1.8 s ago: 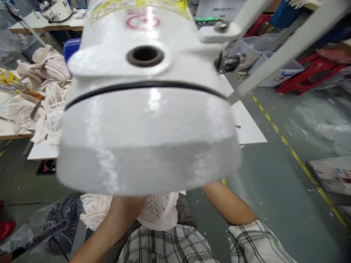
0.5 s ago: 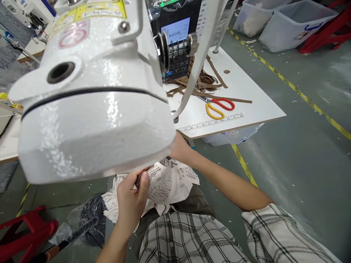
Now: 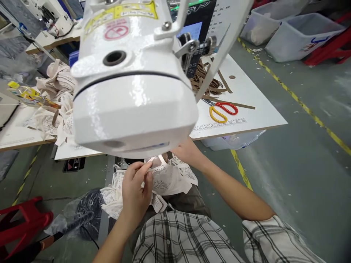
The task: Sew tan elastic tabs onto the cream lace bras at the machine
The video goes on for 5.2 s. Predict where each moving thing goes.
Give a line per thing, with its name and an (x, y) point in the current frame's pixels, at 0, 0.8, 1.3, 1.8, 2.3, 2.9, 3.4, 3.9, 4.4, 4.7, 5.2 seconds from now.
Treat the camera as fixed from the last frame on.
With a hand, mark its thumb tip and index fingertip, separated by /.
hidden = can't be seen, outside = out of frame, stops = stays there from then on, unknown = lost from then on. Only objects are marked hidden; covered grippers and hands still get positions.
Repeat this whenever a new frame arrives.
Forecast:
cream lace bra: (170, 177) (172, 172) (177, 174) (178, 177) (173, 171) (164, 173) (161, 172) (190, 190) (195, 195) (194, 200) (192, 208)
tan elastic strap: hidden hidden hidden hidden hidden hidden hidden (170, 154) (175, 196) (173, 203) (166, 208)
left hand: (149, 173)/(152, 162) (164, 171)/(162, 156) (165, 169)/(166, 154) (163, 170)/(164, 152) (160, 171)/(159, 158) (144, 160)/(148, 159) (138, 159)/(141, 159) (166, 179)/(168, 178) (158, 194)/(162, 215) (158, 207)/(162, 230) (155, 219)/(158, 238)

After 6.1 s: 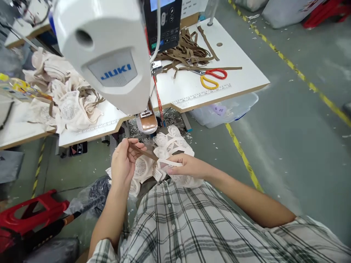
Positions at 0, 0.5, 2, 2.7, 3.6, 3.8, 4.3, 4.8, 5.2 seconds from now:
cream lace bra: (165, 171) (185, 199) (213, 185) (193, 163) (178, 161) (181, 149) (177, 136) (172, 138) (173, 138)
tan elastic strap: (143, 152) (155, 159) hidden hidden hidden hidden hidden hidden hidden
left hand: (126, 139)/(136, 141) (139, 140)/(147, 143) (197, 160)/(194, 155) (183, 163)/(185, 149) (169, 153)/(170, 146) (153, 140)/(152, 135) (171, 149)/(171, 140) (164, 143)/(161, 138) (161, 137)/(161, 135)
right hand: (166, 172)/(160, 171) (187, 188)/(175, 188) (252, 181)/(237, 170) (195, 154)/(186, 149) (193, 155)/(195, 160) (220, 138)/(217, 143) unknown

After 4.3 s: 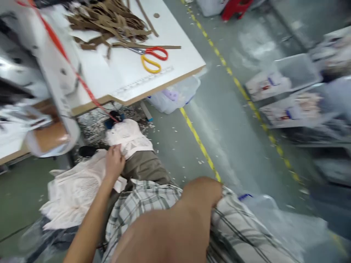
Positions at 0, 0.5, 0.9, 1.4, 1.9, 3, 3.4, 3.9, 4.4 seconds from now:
cream lace bra: (129, 139) (125, 142) (122, 145) (126, 148) (119, 159) hidden hidden hidden hidden
cream lace bra: hidden hidden hidden (79, 199) (79, 199) (125, 169) (116, 165) (96, 202) (100, 191)
tan elastic strap: hidden hidden hidden hidden hidden outside outside hidden (47, 171)
left hand: (124, 157)/(122, 146) (116, 150)/(112, 145) (104, 148)/(104, 144) (122, 162)/(121, 159) (112, 176)/(110, 171) (89, 172)/(99, 172) (73, 172)/(80, 160) unknown

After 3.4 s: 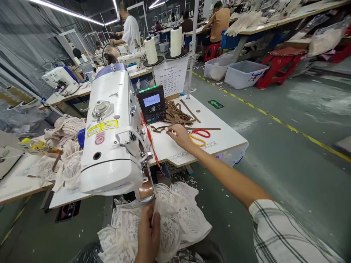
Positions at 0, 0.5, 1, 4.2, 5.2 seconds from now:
cream lace bra: (175, 218) (175, 243) (170, 237) (158, 211) (157, 207)
tan elastic strap: (161, 129) (160, 235) (161, 209) hidden hidden
left hand: (157, 212)/(157, 204) outside/(188, 245) (160, 231)/(170, 244) (143, 196)/(147, 193) (137, 199)/(141, 194)
right hand: (167, 131)/(167, 132) (173, 253)/(178, 248) (182, 182)/(181, 192) unknown

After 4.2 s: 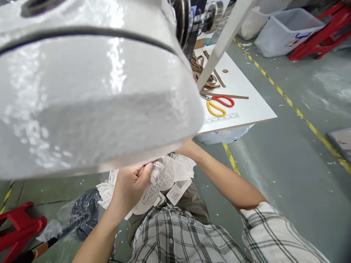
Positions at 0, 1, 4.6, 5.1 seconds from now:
left hand: (151, 165)/(154, 161) (142, 167)/(146, 162) (140, 167)/(139, 165) (135, 160)/(137, 164)

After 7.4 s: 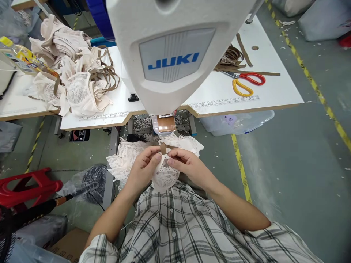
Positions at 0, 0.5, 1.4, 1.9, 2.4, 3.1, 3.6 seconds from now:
cream lace bra: (165, 174) (172, 165) (188, 163) (181, 163) (190, 166) (185, 168) (180, 171)
tan elastic strap: (164, 149) (167, 158) (200, 133) (192, 135) hidden hidden hidden
tan elastic strap: hidden hidden hidden (221, 42) (208, 118) (192, 128) (187, 130)
left hand: (161, 155)/(164, 150) (166, 172)/(168, 172) (187, 150)/(184, 148) (167, 143)/(168, 143) (186, 150)/(186, 153) (183, 154)/(182, 153) (183, 153)/(179, 164)
right hand: (167, 160)/(167, 162) (168, 154)/(168, 146) (189, 150)/(186, 153) (213, 45)/(212, 46) (193, 116)/(193, 109) (187, 137)/(190, 124) (187, 132)/(180, 132)

